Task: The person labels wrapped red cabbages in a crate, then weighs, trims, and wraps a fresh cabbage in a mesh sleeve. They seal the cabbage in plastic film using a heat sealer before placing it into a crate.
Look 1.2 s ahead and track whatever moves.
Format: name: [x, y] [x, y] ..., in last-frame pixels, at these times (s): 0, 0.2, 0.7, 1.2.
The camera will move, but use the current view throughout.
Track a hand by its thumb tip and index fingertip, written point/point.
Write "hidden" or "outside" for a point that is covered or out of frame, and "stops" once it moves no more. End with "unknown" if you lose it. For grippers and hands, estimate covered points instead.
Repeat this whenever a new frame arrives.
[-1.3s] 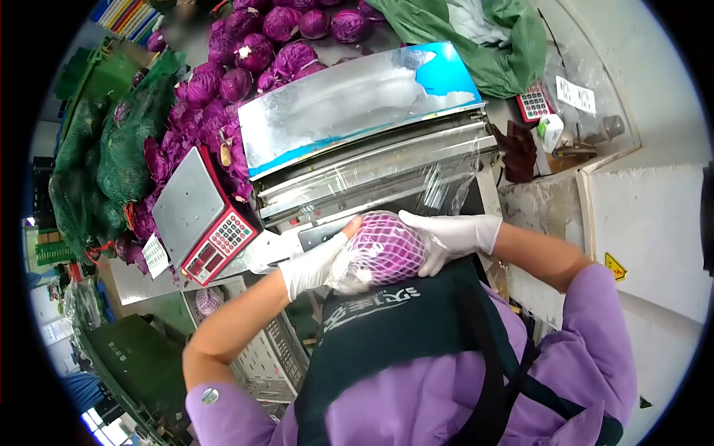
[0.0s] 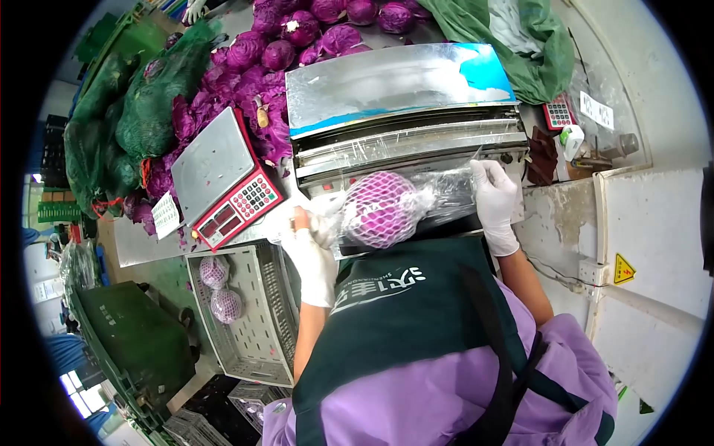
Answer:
red cabbage in white mesh sleeve and plastic film: [382, 209] [349, 229] [322, 244] [326, 294]
left hand: [301, 206]/[307, 215] [252, 236]/[257, 244] [306, 205]/[327, 214] [316, 241]/[334, 234]
right hand: [471, 163]/[472, 169] [452, 176]/[455, 183] [339, 207]/[332, 202] [276, 264]/[277, 249]

